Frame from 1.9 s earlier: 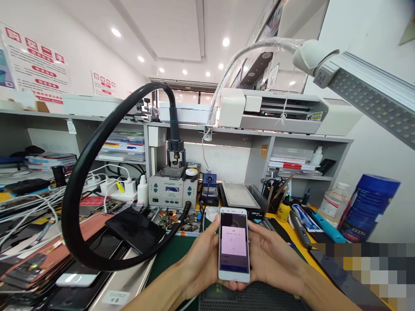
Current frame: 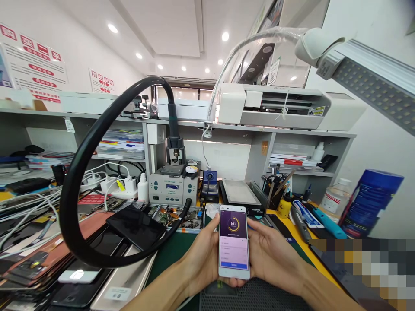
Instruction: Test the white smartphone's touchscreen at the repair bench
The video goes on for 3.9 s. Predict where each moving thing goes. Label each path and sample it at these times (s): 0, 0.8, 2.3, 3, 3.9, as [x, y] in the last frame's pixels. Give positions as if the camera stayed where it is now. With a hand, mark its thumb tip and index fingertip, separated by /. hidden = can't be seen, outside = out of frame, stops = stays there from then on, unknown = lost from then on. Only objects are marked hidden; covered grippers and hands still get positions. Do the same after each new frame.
left hand: [218, 212]/[251, 248] [219, 212]/[250, 241] [216, 218]/[249, 244] [219, 216]/[254, 243] [221, 211]/[236, 234]
right hand: [243, 219]/[221, 238] [245, 220]/[222, 233] [239, 231]/[226, 241] [238, 257]/[229, 239] [254, 234]/[230, 229]

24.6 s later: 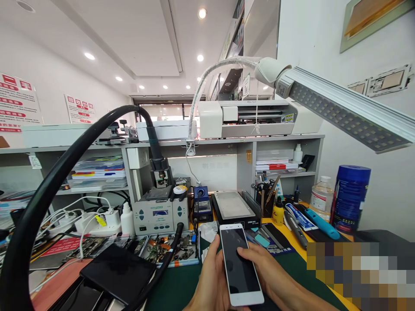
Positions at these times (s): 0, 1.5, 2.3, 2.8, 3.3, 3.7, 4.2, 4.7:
right hand: [239, 247]/[232, 246] [242, 250]/[230, 247] [239, 243]/[231, 250] [241, 241]/[231, 253] [241, 238]/[228, 249] [242, 248]/[232, 249] [246, 261]/[232, 249] [248, 270]/[234, 254]

